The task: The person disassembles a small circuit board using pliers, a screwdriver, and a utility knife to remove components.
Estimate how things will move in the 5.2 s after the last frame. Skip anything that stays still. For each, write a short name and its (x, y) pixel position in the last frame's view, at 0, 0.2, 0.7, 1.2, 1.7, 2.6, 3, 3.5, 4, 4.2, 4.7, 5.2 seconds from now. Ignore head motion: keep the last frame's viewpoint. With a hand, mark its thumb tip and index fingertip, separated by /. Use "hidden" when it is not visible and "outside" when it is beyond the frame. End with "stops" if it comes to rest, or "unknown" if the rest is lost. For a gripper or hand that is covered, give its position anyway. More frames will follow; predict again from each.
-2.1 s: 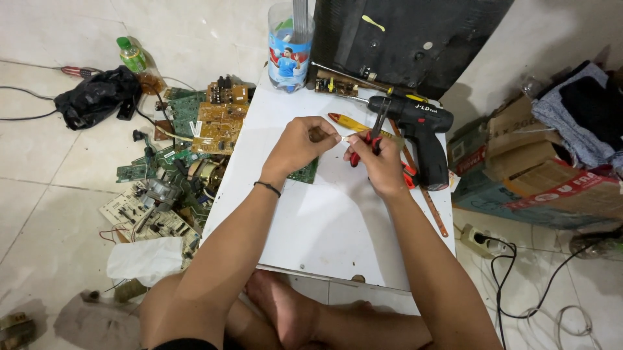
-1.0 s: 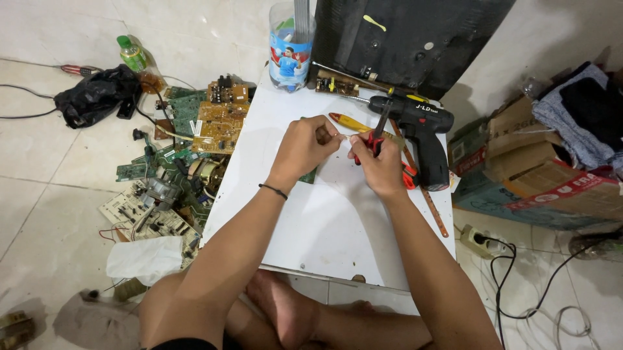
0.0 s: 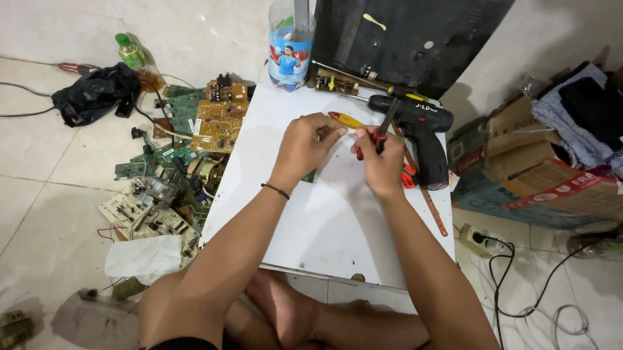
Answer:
red-handled needle-nose pliers: (381, 132) (385, 131) (383, 131) (383, 131) (377, 132) (371, 131) (370, 131) (369, 133) (362, 137) (361, 139) (357, 141) (362, 134)
small green circuit board: (310, 176) (310, 176) (310, 176) (310, 176) (310, 176) (310, 176) (310, 176) (314, 155) (323, 134) (330, 130) (336, 133) (341, 140)
long white connector strip: hidden hidden hidden hidden hidden (323, 133) (323, 133) (323, 133) (327, 109) (332, 104) (339, 109) (344, 117)
left hand: (339, 134)/(342, 131) (339, 132)/(342, 127) (337, 127)/(340, 123) (337, 131)/(338, 128) (338, 137)/(337, 134) (298, 9)/(299, 4) (300, 38)/(298, 37) (319, 143)/(303, 120) (323, 108)/(311, 97) (328, 108)/(320, 111) (331, 110)/(328, 125) (335, 120)/(332, 130)
right hand: (360, 131)/(356, 139) (368, 128)/(362, 130) (361, 131)/(357, 132) (358, 132)/(357, 135) (352, 136)/(351, 139) (350, 137)/(345, 139) (352, 136)/(347, 139) (348, 138)/(344, 143) (337, 152)/(342, 137) (340, 149)/(345, 140) (345, 138)/(353, 143) (349, 133)/(362, 132)

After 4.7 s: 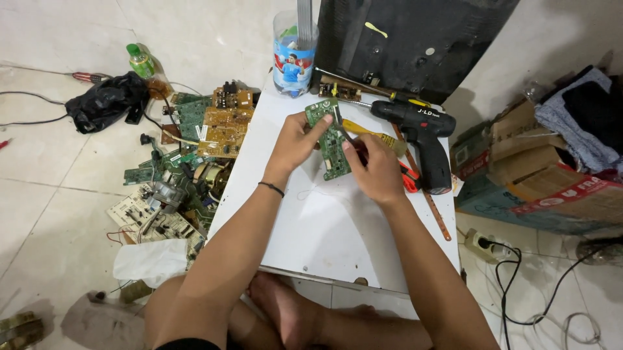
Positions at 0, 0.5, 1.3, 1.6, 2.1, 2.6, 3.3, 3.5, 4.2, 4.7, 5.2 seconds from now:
right hand: (344, 144)/(352, 148) (348, 138)/(360, 137) (347, 142)/(362, 147) (347, 141)/(361, 148) (347, 141)/(362, 149) (347, 141)/(363, 150) (345, 145)/(359, 153) (347, 143)/(361, 150) (346, 145)/(360, 154) (347, 142)/(364, 149) (352, 138)/(366, 148)

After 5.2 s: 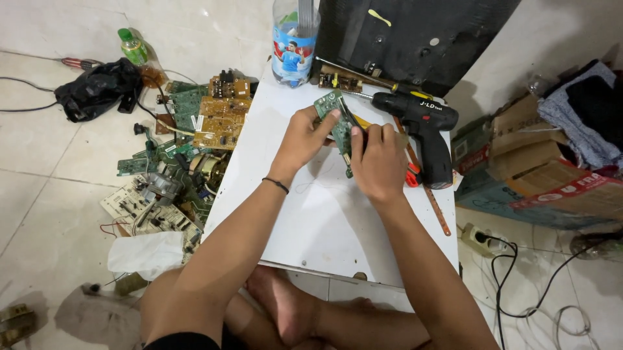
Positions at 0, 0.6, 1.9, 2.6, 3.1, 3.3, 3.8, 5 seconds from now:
red-handled needle-nose pliers: (358, 129) (358, 132) (356, 140) (374, 133) (377, 130) (379, 131) stops
small green circuit board: (340, 131) (341, 133) (318, 165) stops
long white connector strip: (345, 107) (345, 110) (345, 108) (344, 124) (350, 129) stops
left hand: (338, 111)/(338, 122) (341, 115)/(339, 125) (337, 110)/(332, 97) (340, 117)/(337, 114) (342, 128)/(346, 128) (340, 134)/(345, 132) (336, 136)/(345, 131) (340, 128)/(346, 131)
right hand: (355, 130)/(368, 140) (350, 133)/(366, 152) (358, 129)/(347, 159) (354, 134)/(355, 135) (359, 132)/(357, 136) stops

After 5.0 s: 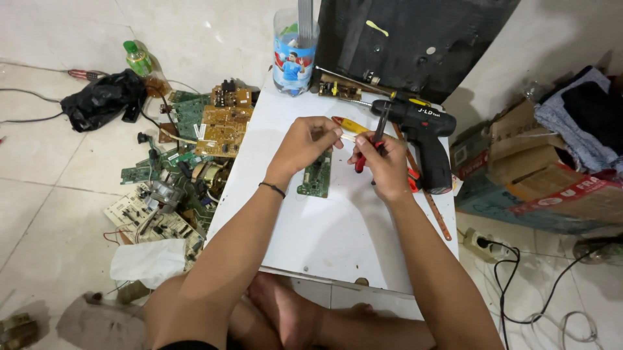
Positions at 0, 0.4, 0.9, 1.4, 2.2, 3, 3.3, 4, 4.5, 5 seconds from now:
red-handled needle-nose pliers: (378, 135) (375, 137) (375, 136) (371, 137) (361, 140) stops
long white connector strip: (349, 136) (347, 138) (347, 137) (346, 136) (345, 123) (348, 130) stops
left hand: (337, 135)/(343, 138) (336, 136)/(342, 137) (339, 135)/(344, 139) (336, 135)/(340, 132) (334, 122)/(339, 121) (342, 133)/(347, 126) stops
right hand: (360, 138)/(358, 140) (358, 139)/(354, 141) (359, 138)/(356, 141) (357, 137)/(351, 141) (347, 143)/(351, 149) (347, 143)/(350, 158) (345, 143)/(353, 163) (347, 149)/(351, 173) stops

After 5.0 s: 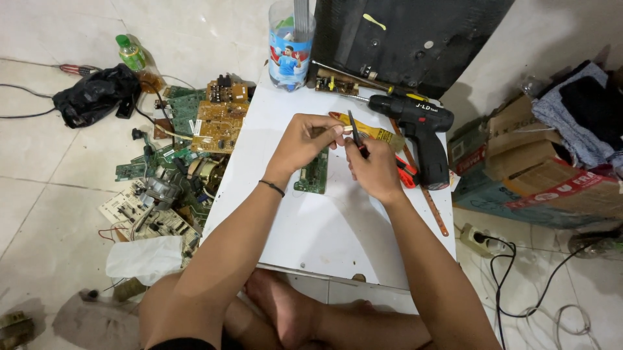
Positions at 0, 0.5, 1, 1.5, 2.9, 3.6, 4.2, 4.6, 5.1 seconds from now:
left hand: (339, 131)/(347, 128) (337, 128)/(346, 126) (337, 130)/(346, 129) (337, 130)/(344, 129) (341, 130)/(347, 134) (341, 132)/(347, 138) (343, 132)/(346, 140) (337, 131)/(345, 134) (340, 131)/(345, 141)

